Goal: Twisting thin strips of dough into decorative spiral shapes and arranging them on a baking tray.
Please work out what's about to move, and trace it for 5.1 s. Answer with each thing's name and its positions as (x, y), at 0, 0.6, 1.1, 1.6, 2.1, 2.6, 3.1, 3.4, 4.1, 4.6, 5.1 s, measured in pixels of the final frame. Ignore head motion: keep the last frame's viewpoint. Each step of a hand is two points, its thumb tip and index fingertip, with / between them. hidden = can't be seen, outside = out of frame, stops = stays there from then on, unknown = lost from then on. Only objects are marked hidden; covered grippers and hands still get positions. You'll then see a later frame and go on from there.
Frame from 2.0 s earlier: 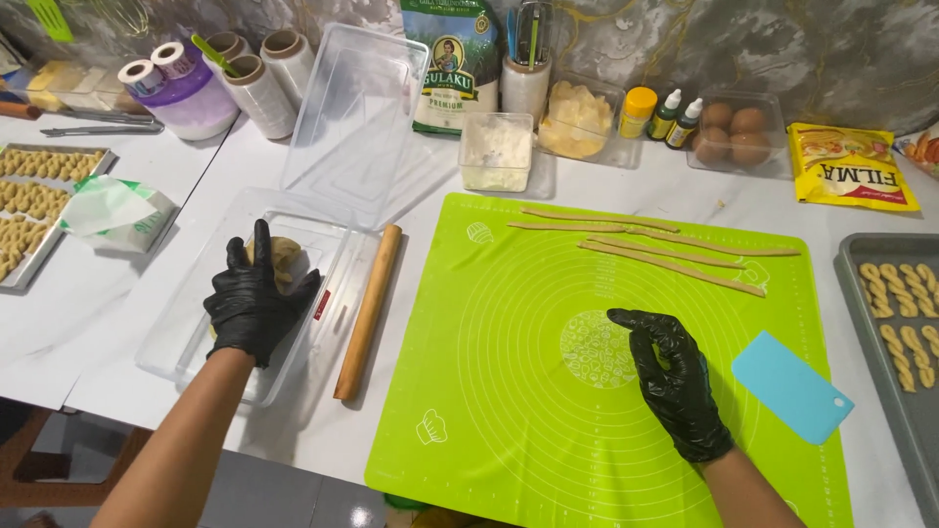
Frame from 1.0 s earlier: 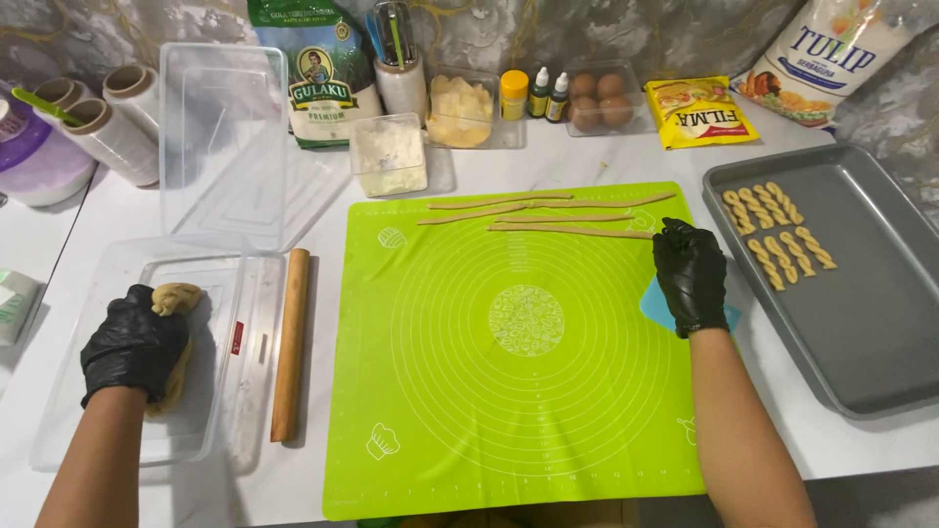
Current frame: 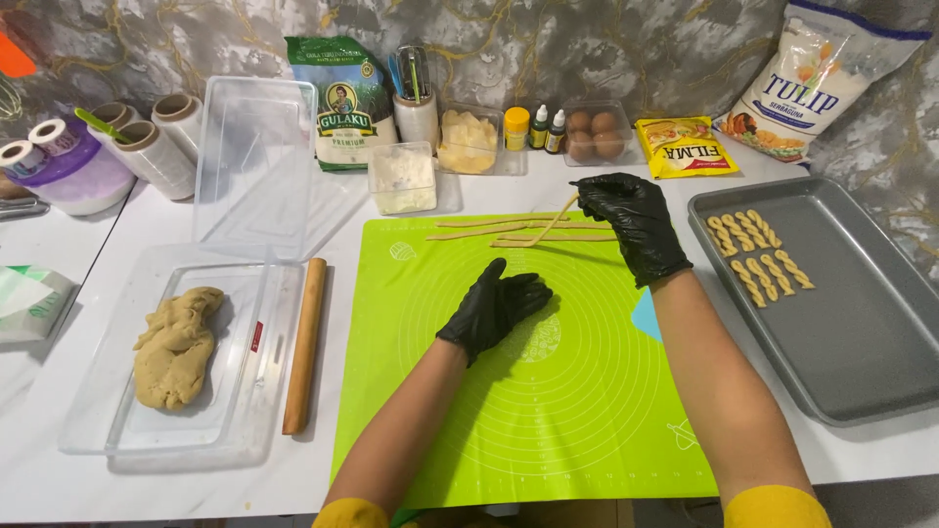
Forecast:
thin dough strip: (543, 235) (515, 281) (494, 316) (500, 309) (501, 320) (504, 321) (503, 319) (507, 326) (509, 325) (510, 341) (511, 339)
left hand: (504, 258)/(536, 275) (450, 250)/(462, 245) (447, 293)/(436, 282) (424, 279)/(421, 277) (432, 303)/(427, 296) (414, 309)/(414, 290) (487, 333)/(492, 292) (490, 354)/(498, 311) (493, 344)/(503, 305) (503, 365)/(505, 322) (508, 366)/(511, 314)
right hand: (581, 194)/(586, 183) (578, 264)/(577, 253) (561, 313)/(556, 301) (571, 300)/(566, 290) (572, 308)/(570, 297) (586, 310)/(581, 293) (520, 323)/(512, 279) (521, 345)/(506, 301) (509, 344)/(505, 287) (504, 372)/(502, 313) (502, 372)/(509, 305)

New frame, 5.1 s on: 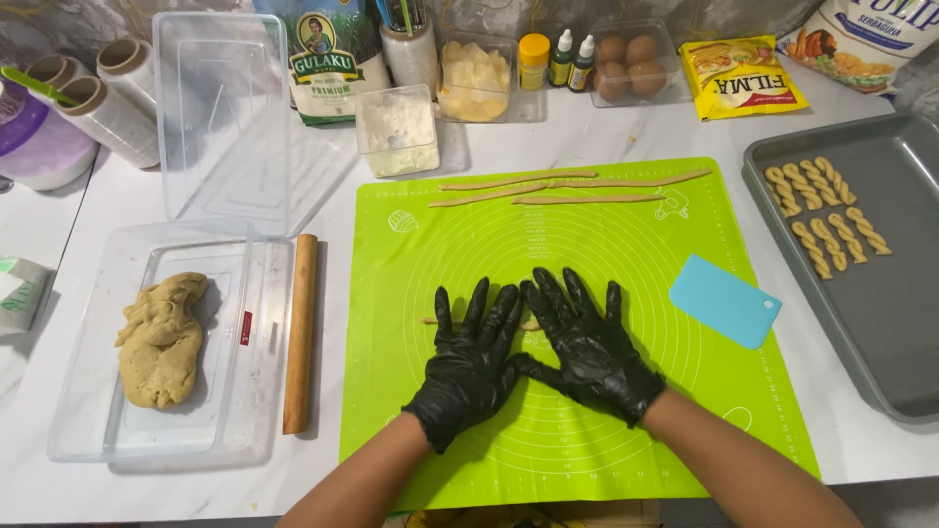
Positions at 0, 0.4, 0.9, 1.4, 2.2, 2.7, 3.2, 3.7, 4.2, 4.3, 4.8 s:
thin dough strip: (527, 326) (522, 314) (523, 299) (521, 304) (506, 312) (510, 308) (513, 303) (519, 304) (523, 317) (523, 321) (521, 303)
left hand: (524, 361)/(527, 301) (529, 357)/(530, 302) (516, 331)/(524, 282) (517, 343)/(525, 299) (505, 335)/(497, 283) (504, 330)/(503, 286) (511, 336)/(509, 286) (510, 333)/(511, 288) (504, 358)/(509, 315) (506, 355)/(509, 307) (508, 329)/(508, 279)
right hand: (517, 365)/(525, 289) (516, 364)/(520, 292) (518, 339)/(515, 272) (519, 344)/(514, 276) (506, 384)/(507, 304) (507, 358)/(506, 281) (503, 337)/(510, 270) (520, 340)/(523, 270) (536, 377)/(538, 302) (539, 386)/(538, 312) (519, 365)/(535, 284)

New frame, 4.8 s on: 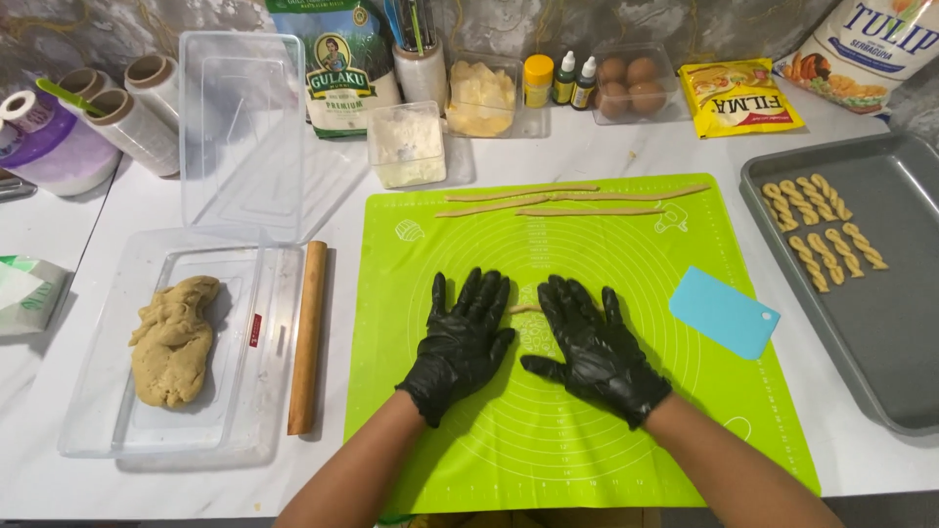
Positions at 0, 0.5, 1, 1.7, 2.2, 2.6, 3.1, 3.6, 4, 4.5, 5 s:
left hand: (511, 335)/(511, 286) (511, 331)/(514, 283) (510, 342)/(518, 296) (506, 337)/(518, 291) (499, 349)/(520, 314) (507, 351)/(522, 311) (517, 349)/(524, 302) (515, 337)/(522, 293) (512, 346)/(518, 304) (518, 357)/(527, 314) (523, 345)/(527, 299)
right hand: (522, 371)/(538, 292) (521, 351)/(532, 279) (521, 371)/(527, 295) (516, 365)/(517, 294) (530, 378)/(518, 314) (527, 382)/(520, 313) (522, 374)/(517, 308) (517, 368)/(516, 300) (532, 379)/(534, 309) (526, 383)/(530, 311) (521, 368)/(527, 294)

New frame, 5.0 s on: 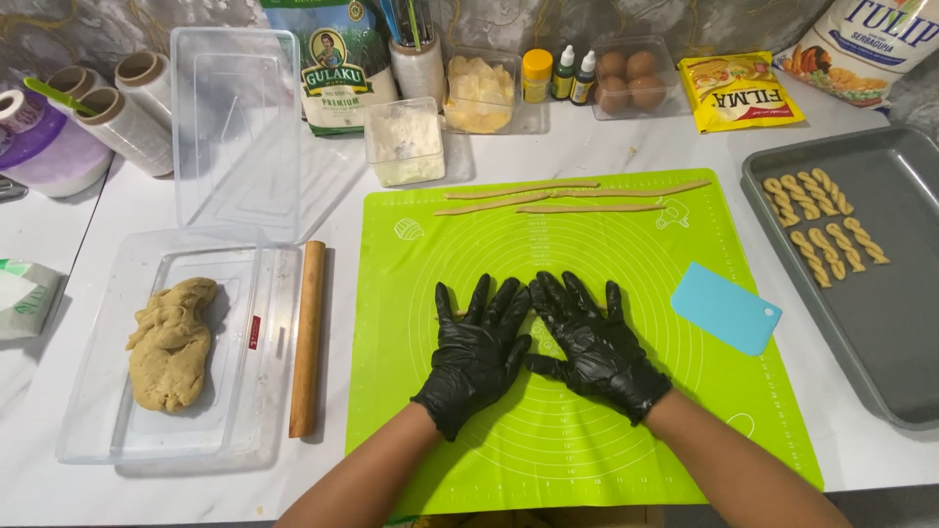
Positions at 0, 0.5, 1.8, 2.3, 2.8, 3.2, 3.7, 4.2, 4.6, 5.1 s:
left hand: (526, 344)/(530, 297) (507, 330)/(512, 286) (502, 341)/(498, 291) (517, 365)/(498, 307) (506, 359)/(473, 306) (502, 363)/(466, 323) (487, 358)/(463, 317) (472, 342)/(460, 346) (458, 318)/(468, 300) (487, 344)/(478, 297)
right hand: (524, 367)/(530, 293) (514, 364)/(512, 294) (542, 379)/(542, 307) (550, 370)/(554, 295) (543, 351)/(548, 277) (546, 343)/(552, 278) (575, 311)/(560, 273) (597, 300)/(583, 281) (605, 302)/(592, 285) (565, 324)/(563, 275)

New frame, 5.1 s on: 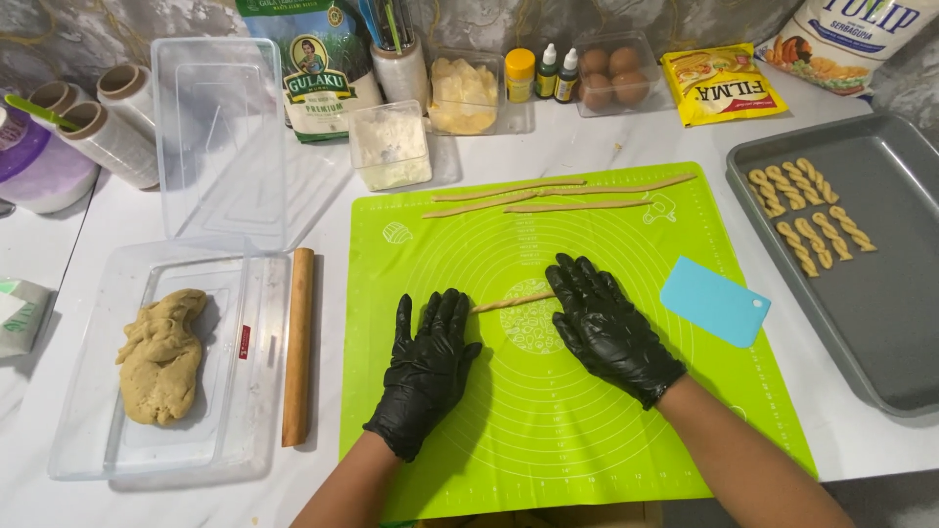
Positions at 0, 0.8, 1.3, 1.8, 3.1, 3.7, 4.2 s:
left hand: (477, 347)/(467, 299) (477, 350)/(460, 306) (469, 347)/(461, 303) (470, 349)/(458, 301) (430, 339)/(430, 315) (456, 327)/(433, 275) (487, 332)/(475, 283)
right hand: (554, 323)/(550, 275) (563, 323)/(543, 284) (564, 327)/(543, 291) (566, 311)/(549, 280) (589, 297)/(583, 276) (587, 290)/(576, 258) (543, 323)/(532, 287)

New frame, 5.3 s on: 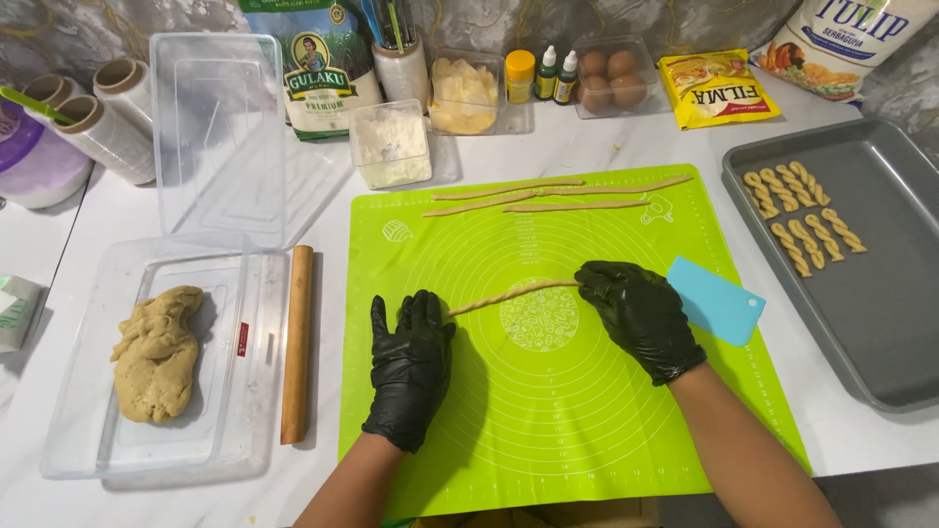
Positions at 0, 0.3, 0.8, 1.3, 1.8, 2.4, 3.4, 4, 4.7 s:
thin dough strip: (512, 292) (513, 290) (518, 290) (518, 290) (518, 295) (530, 348) (552, 351) (539, 331) (544, 347)
left hand: (449, 330)/(437, 298) (440, 346)/(438, 306) (436, 346)/(440, 300) (450, 314)/(439, 312) (446, 300)/(447, 292) (517, 311)/(525, 297) (527, 332)/(531, 311) (536, 328)/(533, 316) (572, 357)/(555, 313)
right hand: (592, 313)/(581, 274) (596, 307)/(596, 260) (592, 289)/(594, 266) (595, 278)/(591, 262) (592, 274)/(591, 256) (542, 301)/(544, 283) (544, 325)/(548, 311) (544, 328)/(552, 319) (545, 325)/(548, 322)

